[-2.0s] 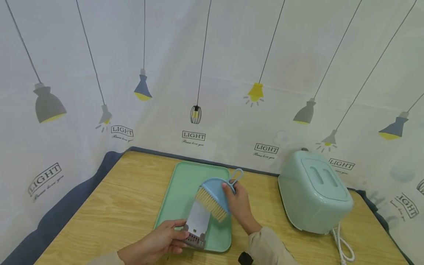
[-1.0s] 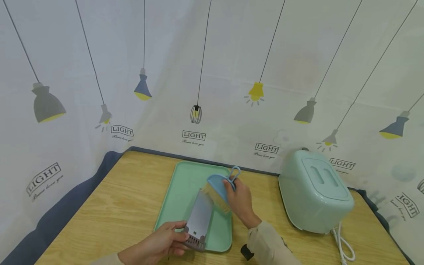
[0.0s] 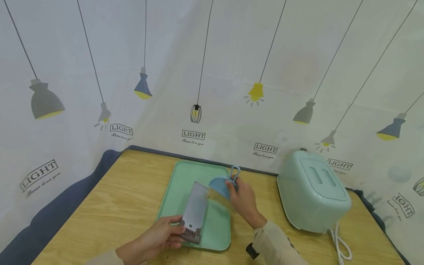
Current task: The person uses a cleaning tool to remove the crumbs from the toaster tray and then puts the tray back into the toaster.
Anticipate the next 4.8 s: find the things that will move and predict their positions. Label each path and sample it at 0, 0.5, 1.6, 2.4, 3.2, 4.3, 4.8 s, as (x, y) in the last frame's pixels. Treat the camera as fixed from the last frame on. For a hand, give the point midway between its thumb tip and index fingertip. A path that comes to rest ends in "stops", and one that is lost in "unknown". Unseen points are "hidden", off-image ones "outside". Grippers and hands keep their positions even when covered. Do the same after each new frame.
small blue hand brush: (221, 191) (224, 188) (224, 193) (213, 207) (219, 192) (223, 188) (226, 189)
right hand: (228, 179) (230, 177) (233, 181) (222, 192) (228, 183) (229, 181) (231, 180)

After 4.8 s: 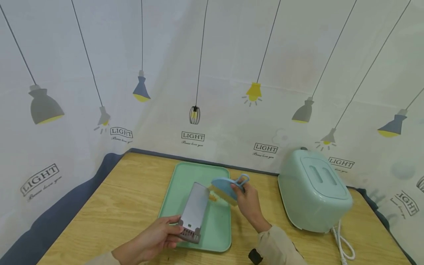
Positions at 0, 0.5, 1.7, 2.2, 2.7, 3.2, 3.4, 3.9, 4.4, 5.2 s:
metal toaster crumb tray: (195, 212) (192, 211) (195, 212) (194, 213) (195, 214) (194, 215) (194, 215) (198, 216) (201, 215) (223, 216)
small blue hand brush: (225, 189) (230, 191) (252, 198) (251, 207) (253, 211) (253, 212) (254, 213) (255, 213) (262, 214) (262, 214)
left hand: (186, 219) (182, 220) (186, 220) (184, 221) (185, 223) (184, 223) (184, 223) (187, 222) (190, 222) (215, 224)
right hand: (231, 181) (236, 182) (254, 194) (257, 208) (256, 214) (255, 217) (254, 218) (256, 218) (263, 207) (303, 193)

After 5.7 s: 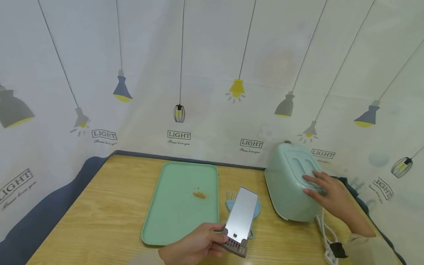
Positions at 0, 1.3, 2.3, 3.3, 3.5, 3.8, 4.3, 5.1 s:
metal toaster crumb tray: (240, 220) (294, 251) (304, 252) (303, 234) (303, 233) (301, 226) (299, 223) hidden
left hand: (232, 228) (283, 264) outside (298, 237) (299, 237) (299, 230) (296, 219) (295, 217)
right hand: (300, 181) (316, 183) (316, 183) stops

